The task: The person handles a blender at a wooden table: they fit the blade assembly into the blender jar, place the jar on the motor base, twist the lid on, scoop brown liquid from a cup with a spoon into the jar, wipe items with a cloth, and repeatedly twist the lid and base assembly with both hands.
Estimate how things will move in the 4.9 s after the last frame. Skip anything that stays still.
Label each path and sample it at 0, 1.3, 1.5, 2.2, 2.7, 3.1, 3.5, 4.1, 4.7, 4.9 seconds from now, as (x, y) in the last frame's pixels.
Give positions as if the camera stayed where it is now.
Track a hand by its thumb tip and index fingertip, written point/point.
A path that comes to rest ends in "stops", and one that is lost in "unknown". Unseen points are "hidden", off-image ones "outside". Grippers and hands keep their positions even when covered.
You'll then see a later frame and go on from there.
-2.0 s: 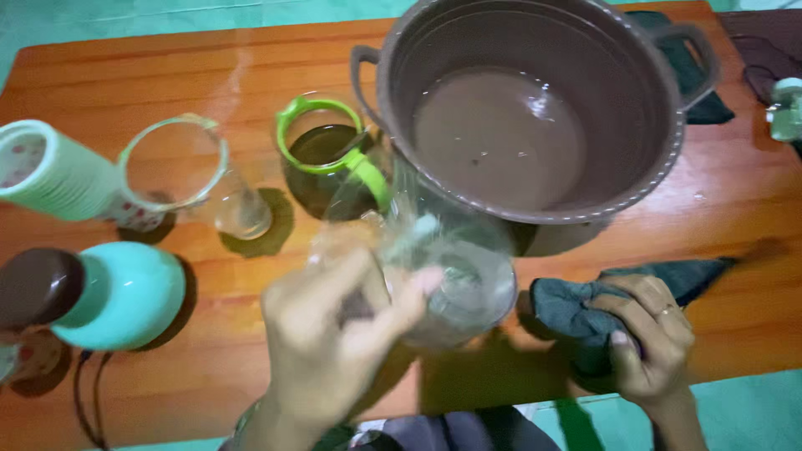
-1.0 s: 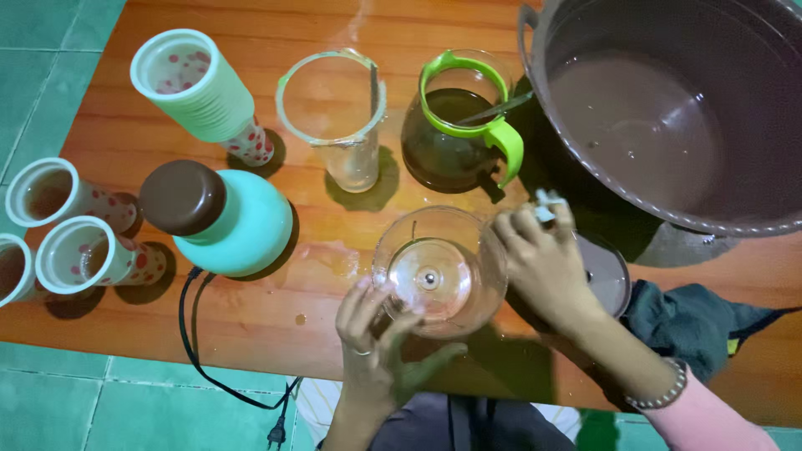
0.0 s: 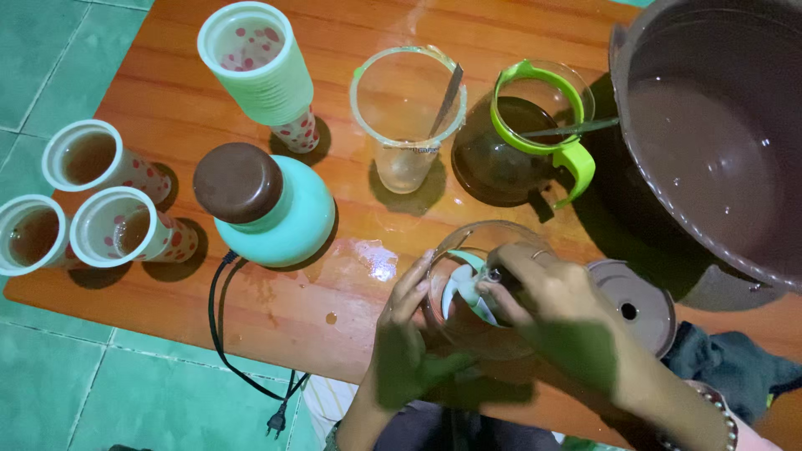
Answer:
clear blender jar: (486, 288) (533, 285) (541, 290) (546, 300) stops
white blade assembly: (469, 286) (520, 291) stops
tall clear plastic cup: (407, 115) (419, 138) (464, 217) (487, 244) (486, 233) (483, 228) (478, 223) (486, 217) (402, 69) (411, 68)
long metal spoon: (442, 110) (442, 136) (467, 231) (512, 261) (537, 276) (568, 285) (599, 299) (541, 306) (410, 51) (422, 64)
left hand: (478, 345)/(425, 282) (451, 171)/(396, 144) (493, 265)/(420, 224) (519, 285)/(503, 283) (513, 278)/(482, 257) (502, 279)/(473, 243) (501, 266)/(462, 239) (500, 265)/(468, 234) (442, 88)/(373, 47) (461, 124)/(412, 73)
right hand: (484, 290)/(495, 269) (517, 347)/(517, 326) (549, 332)/(563, 314) (594, 293)/(580, 327) (659, 302)/(645, 343) (727, 329)/(709, 367) (755, 351)/(729, 388) (586, 353)/(603, 334) (530, 183)/(563, 125) (534, 182)/(568, 145)

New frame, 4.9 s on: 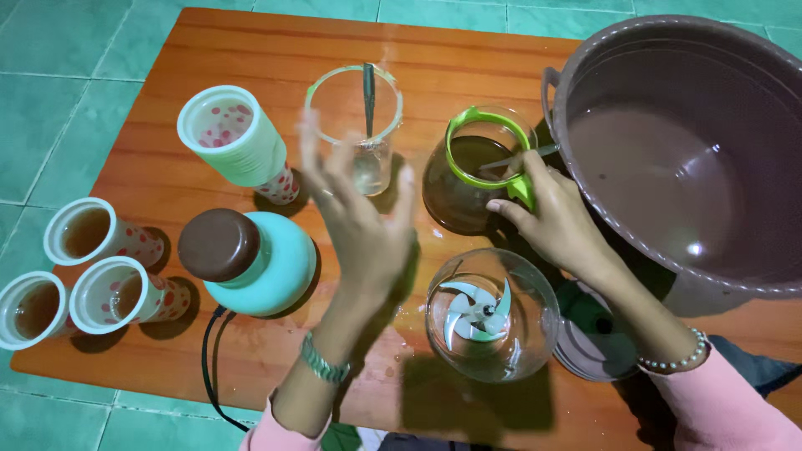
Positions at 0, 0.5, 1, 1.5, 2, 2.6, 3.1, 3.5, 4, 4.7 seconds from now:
glass pitcher with green handle: (479, 169) (481, 178) (497, 178) (504, 195) (501, 190) (498, 192) (495, 189) (477, 189) (462, 177) (462, 175)
left hand: (406, 170)/(349, 137) (431, 184)/(426, 167) (467, 230)/(420, 159) (474, 257)/(424, 172) (470, 268)/(419, 185) (466, 273)/(418, 188) (463, 266)/(416, 187) (448, 213)/(415, 183) (443, 206)/(414, 174) (501, 376)/(457, 277)
right hand: (490, 207)/(514, 171) (510, 225)/(519, 199) (548, 253)/(543, 215) (545, 249)/(555, 229) (550, 251)/(560, 242) (535, 249)/(555, 251) (539, 249)/(553, 244) (515, 238)/(526, 193) (490, 203)/(505, 157) (563, 380)/(543, 274)

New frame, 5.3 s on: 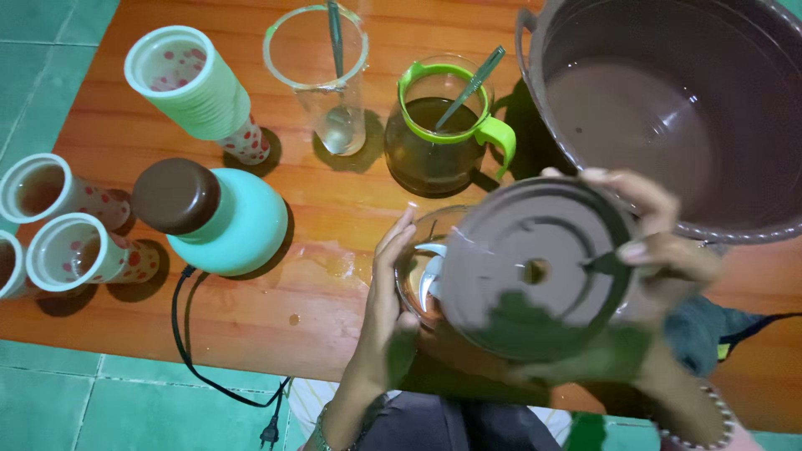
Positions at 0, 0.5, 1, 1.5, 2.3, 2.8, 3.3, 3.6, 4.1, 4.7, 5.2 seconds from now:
clear blender jar: (429, 269) (463, 299) (458, 296) (455, 289) (455, 284) (453, 287) (461, 292) (465, 295) (470, 298) hidden hidden
round grey-brown blender lid: (536, 269) (468, 270) (463, 270) (460, 269) (462, 269) (459, 266) (440, 263) (448, 271) (480, 273) (501, 266) hidden
teal blender motor with brown cap: (213, 215) (213, 215) (213, 215) (213, 215) (213, 215) (213, 215) (213, 215) (213, 215) (220, 218) (361, 244) (518, 249)
left hand: (420, 318)/(409, 223) (421, 293)/(398, 227) (405, 280)/(399, 231) (396, 276)/(396, 233) (399, 280)/(400, 231) (395, 271)/(400, 226) (396, 270)/(414, 224) (395, 272)/(409, 225) (251, 223)/(138, 205) (399, 304)/(328, 182) (540, 304)/(504, 174)
right hand: (518, 352)/(611, 249) (460, 334)/(524, 282) (473, 346)/(519, 289) (470, 356)/(516, 280) (471, 351)/(520, 292) (472, 349)/(495, 251) (418, 318)/(424, 215) (435, 307)/(437, 228) (459, 340)/(529, 266) (524, 338)/(612, 236) (556, 348)/(626, 185)

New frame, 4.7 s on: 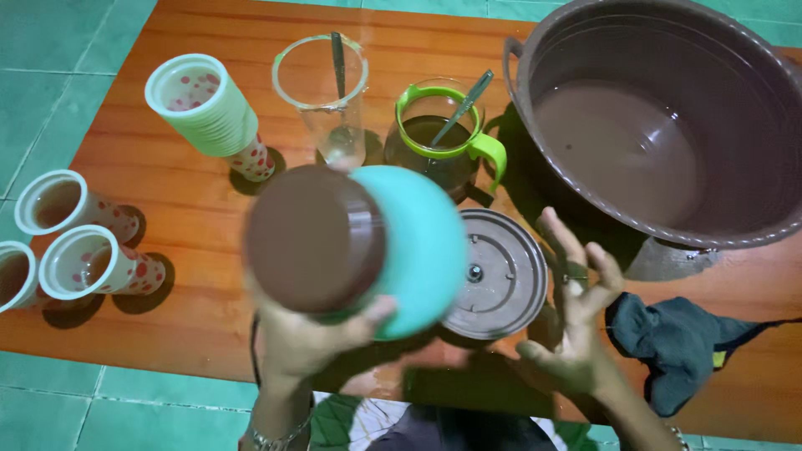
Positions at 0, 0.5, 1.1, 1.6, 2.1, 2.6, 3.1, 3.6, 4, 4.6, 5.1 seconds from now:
teal blender motor with brown cap: (357, 248) (504, 254) (502, 257) (500, 263) (502, 263) (491, 262) (493, 255) (501, 253) (505, 257) (512, 205) (504, 209)
left hand: (392, 304)/(328, 191) (526, 306)/(489, 184) (493, 349)/(405, 258) (506, 340)/(421, 236) (478, 332)/(425, 221) (502, 331)/(414, 259) (467, 333)/(423, 255) (513, 303)/(488, 219) (512, 313)/(486, 213) (532, 202)/(502, 128) (507, 213)/(488, 134)
right hand: (514, 343)/(595, 244) (537, 344)/(597, 192) (490, 308)/(558, 194) (481, 305)/(572, 218) (476, 312)/(561, 211) (467, 297)/(562, 222) (477, 305)/(556, 214) (476, 300)/(542, 223) (478, 306)/(547, 217) (515, 228)/(558, 114) (517, 236)/(571, 130)

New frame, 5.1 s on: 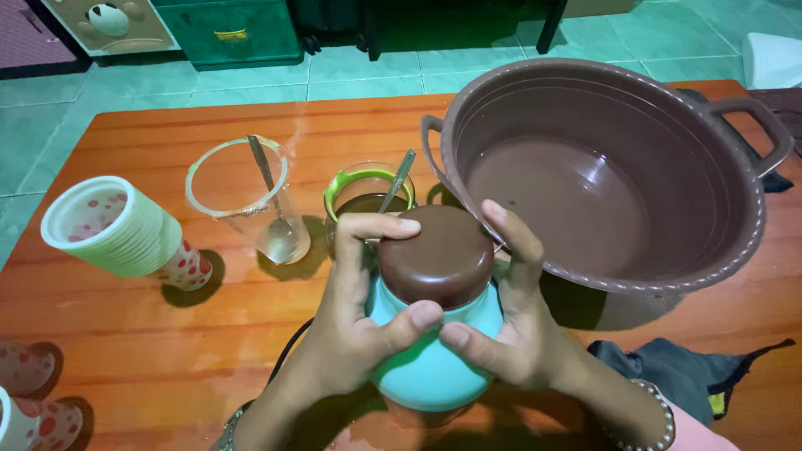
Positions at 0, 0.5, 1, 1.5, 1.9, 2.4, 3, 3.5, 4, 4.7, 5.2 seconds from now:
teal blender motor with brown cap: (435, 302) (434, 300) (427, 306) (436, 308) (434, 308) (440, 312) (441, 314) (443, 313) (443, 313) (441, 323) (442, 373)
left hand: (433, 313)/(404, 228) (430, 304)/(404, 218) (416, 315)/(401, 236) (443, 341)/(416, 252) (443, 334)/(415, 248) (451, 341)/(429, 256) (450, 354)/(422, 263) (450, 358)/(421, 260) (449, 358)/(423, 260) (456, 382)/(419, 267) (464, 412)/(425, 322)
right hand: (450, 332)/(486, 211) (450, 325)/(470, 214) (441, 341)/(491, 217) (455, 341)/(475, 238) (451, 340)/(471, 229) (461, 343)/(489, 225) (461, 352)/(481, 246) (470, 346)/(486, 239) (469, 347)/(482, 233) (469, 353)/(482, 248) (486, 431)/(480, 318)

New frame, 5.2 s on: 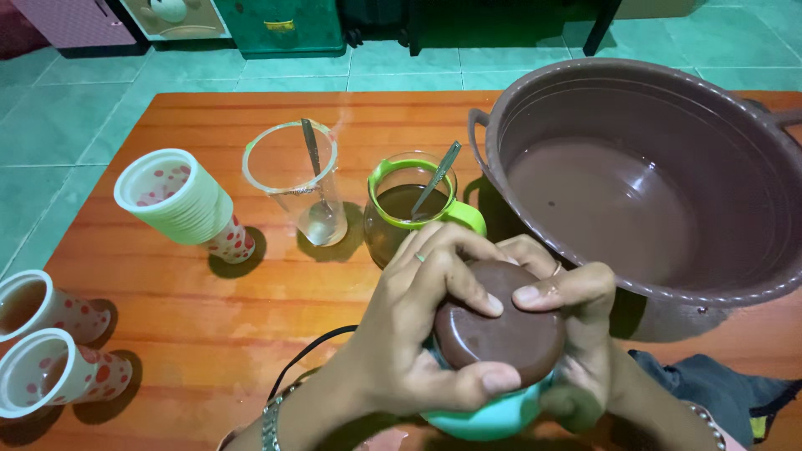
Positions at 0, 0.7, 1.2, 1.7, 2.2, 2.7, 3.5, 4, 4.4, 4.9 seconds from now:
left hand: (514, 385)/(478, 296) (494, 371)/(485, 307) (483, 367)/(478, 311) (495, 372)/(486, 301) (516, 396)/(465, 301) (528, 395)/(473, 297) (536, 387)/(482, 306) (522, 397)/(479, 312) (525, 408)/(475, 316) (529, 408)/(477, 316)
right hand: (535, 407)/(534, 296) (525, 412)/(535, 254) (536, 377)/(515, 247) (510, 415)/(521, 270) (484, 402)/(519, 288) (482, 396)/(520, 285) (506, 405)/(522, 246) (497, 420)/(521, 254) (497, 419)/(525, 273) (486, 411)/(529, 301)

